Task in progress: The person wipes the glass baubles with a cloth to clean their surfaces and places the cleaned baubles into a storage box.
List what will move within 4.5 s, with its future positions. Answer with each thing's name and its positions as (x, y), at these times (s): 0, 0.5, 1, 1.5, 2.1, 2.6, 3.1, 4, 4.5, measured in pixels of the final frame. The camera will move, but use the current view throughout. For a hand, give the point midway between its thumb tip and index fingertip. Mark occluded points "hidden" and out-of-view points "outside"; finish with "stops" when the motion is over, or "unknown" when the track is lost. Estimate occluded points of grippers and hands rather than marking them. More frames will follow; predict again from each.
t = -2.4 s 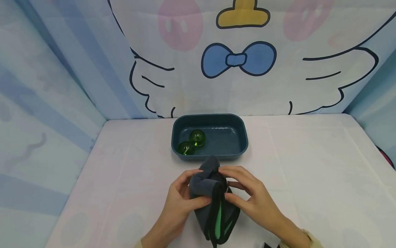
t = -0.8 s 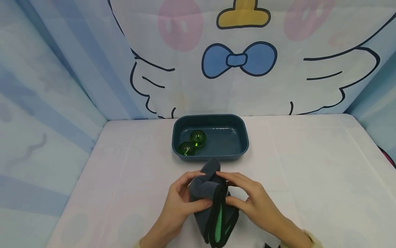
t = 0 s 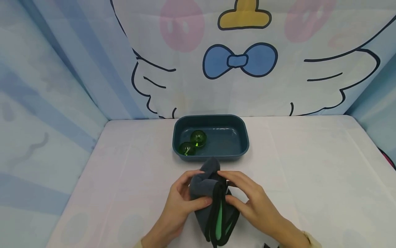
dark grey cloth with green lining: (213, 202) (213, 198) (210, 196) (208, 190) (204, 182) (200, 186) (192, 190) (185, 195) (186, 196)
purple glass bauble: (220, 182) (220, 181) (220, 179) (222, 162) (223, 146) (222, 144) (224, 144) (224, 146) (222, 149)
left hand: (210, 184) (210, 183) (207, 180) (203, 178) (197, 176) (189, 181) (175, 185) (169, 189) (166, 179)
right hand: (221, 185) (221, 184) (222, 179) (224, 162) (224, 146) (221, 144) (222, 143) (222, 144) (226, 142)

